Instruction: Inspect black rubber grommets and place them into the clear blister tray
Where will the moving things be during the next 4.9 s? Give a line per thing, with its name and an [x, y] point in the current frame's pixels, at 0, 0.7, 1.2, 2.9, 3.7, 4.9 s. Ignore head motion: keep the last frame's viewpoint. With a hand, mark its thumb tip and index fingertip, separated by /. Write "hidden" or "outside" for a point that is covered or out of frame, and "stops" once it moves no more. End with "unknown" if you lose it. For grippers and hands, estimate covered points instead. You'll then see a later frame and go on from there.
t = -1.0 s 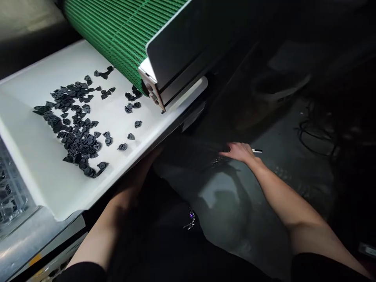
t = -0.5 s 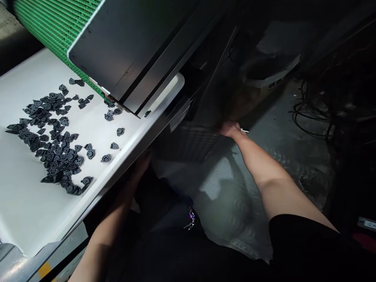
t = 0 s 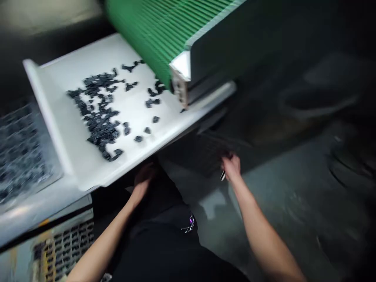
small white-handled trimming knife: [224, 174] [119, 226] outside hidden [65, 144] [51, 155]
left hand: [156, 167]/[155, 163] [141, 231]/[148, 221] [13, 202]/[6, 186] [36, 188]/[11, 166] [23, 129]/[26, 119] [30, 141]/[28, 122]
right hand: [219, 148]/[219, 151] [116, 230]/[109, 211] [4, 226]/outside unknown

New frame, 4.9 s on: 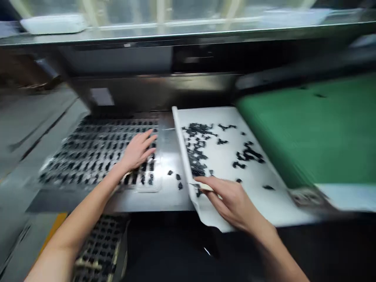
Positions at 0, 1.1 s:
small white-handled trimming knife: [203, 186] [303, 219]
pair of black rubber grommets: [311, 92] [311, 83]
left hand: [154, 150]/[158, 137] [312, 85]/[316, 77]
right hand: [209, 186]/[196, 181] [311, 222]/[273, 205]

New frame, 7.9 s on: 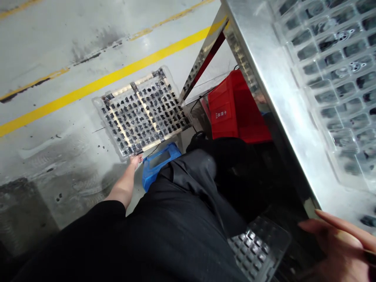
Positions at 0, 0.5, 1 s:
left hand: [144, 150]/[143, 151] [144, 150]/[143, 151] [151, 146]/[150, 146]

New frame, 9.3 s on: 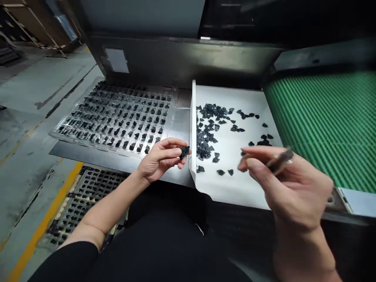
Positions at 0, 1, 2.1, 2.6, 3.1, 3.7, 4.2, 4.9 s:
small white-handled trimming knife: [276, 161] [201, 149] [208, 140] [198, 147] [198, 150] stops
black rubber grommet: [184, 151] [184, 146] [177, 142] [181, 140] [187, 141] [186, 142] [187, 144] [189, 143]
left hand: [182, 148]/[184, 142] [175, 149]/[180, 148] [179, 141]/[183, 142] [179, 140]/[180, 142] [182, 142]/[181, 145] [181, 142]/[178, 148] [183, 143]/[180, 149] [184, 142]/[182, 147]
right hand: [242, 158]/[241, 150] [184, 154]/[185, 147] [203, 140]/[193, 135] [194, 150]/[189, 143] [194, 152]/[186, 138] [195, 153]/[186, 140] [197, 151]/[187, 139] [193, 152]/[188, 139]

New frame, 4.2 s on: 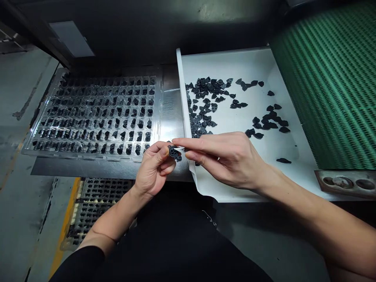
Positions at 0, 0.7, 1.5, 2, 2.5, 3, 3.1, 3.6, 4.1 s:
small white-handled trimming knife: [192, 151] [192, 153] [191, 151] [191, 155] [196, 147] [202, 144] [217, 132] [194, 142] [199, 143]
black rubber grommet: [173, 151] [175, 150] [174, 153] [174, 151] [175, 152] [180, 153] [175, 151] hidden hidden
left hand: [170, 146]/[170, 150] [171, 145]/[171, 148] [170, 148]/[171, 150] [170, 146]/[170, 149] [172, 146]/[172, 151] [178, 149]/[179, 153] [170, 145]/[172, 148] [121, 66]/[120, 64] [128, 51]/[130, 60]
right hand: [191, 152]/[176, 139] [186, 154]/[177, 138] [188, 154]/[176, 140] [187, 155]/[175, 140] [190, 147]/[180, 130] [190, 145]/[185, 120] [204, 131]/[197, 111] [196, 140]/[184, 128] [202, 142]/[187, 129]

